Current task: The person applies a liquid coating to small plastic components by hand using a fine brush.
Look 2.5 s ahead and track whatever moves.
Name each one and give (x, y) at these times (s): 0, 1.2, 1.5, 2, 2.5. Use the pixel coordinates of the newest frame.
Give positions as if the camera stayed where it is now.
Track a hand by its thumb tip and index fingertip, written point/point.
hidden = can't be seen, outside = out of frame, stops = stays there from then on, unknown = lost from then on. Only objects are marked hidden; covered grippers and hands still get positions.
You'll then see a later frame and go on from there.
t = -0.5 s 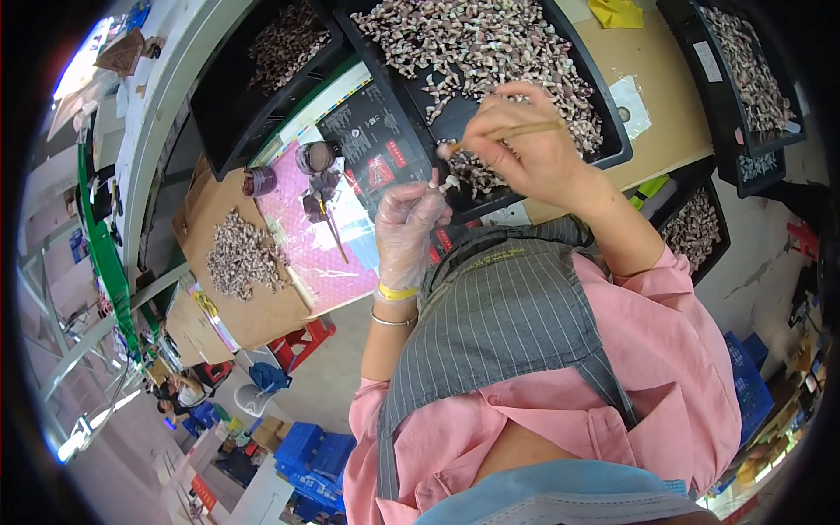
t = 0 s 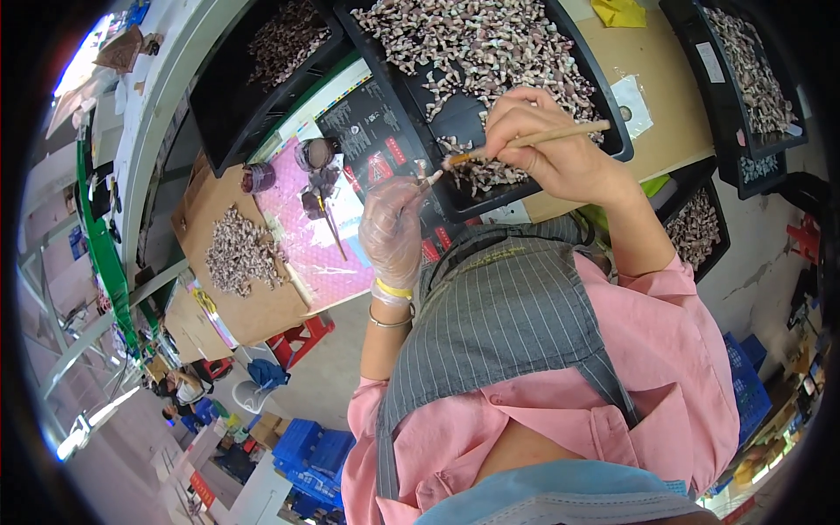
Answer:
wooden-handled fine paintbrush: (525, 140) (508, 157) (501, 145) (633, 127) (607, 108)
small white and purple plastic component: (430, 179) (433, 174) (428, 157) hidden hidden
left hand: (419, 194)/(412, 189) (425, 200)/(433, 191) (410, 181)/(418, 168) (348, 48)/(344, 32) (440, 64)/(420, 62)
right hand: (489, 164)/(489, 158) (486, 174)/(482, 171) (490, 158)/(486, 156) (625, 127)/(617, 118) (591, 100)/(585, 97)

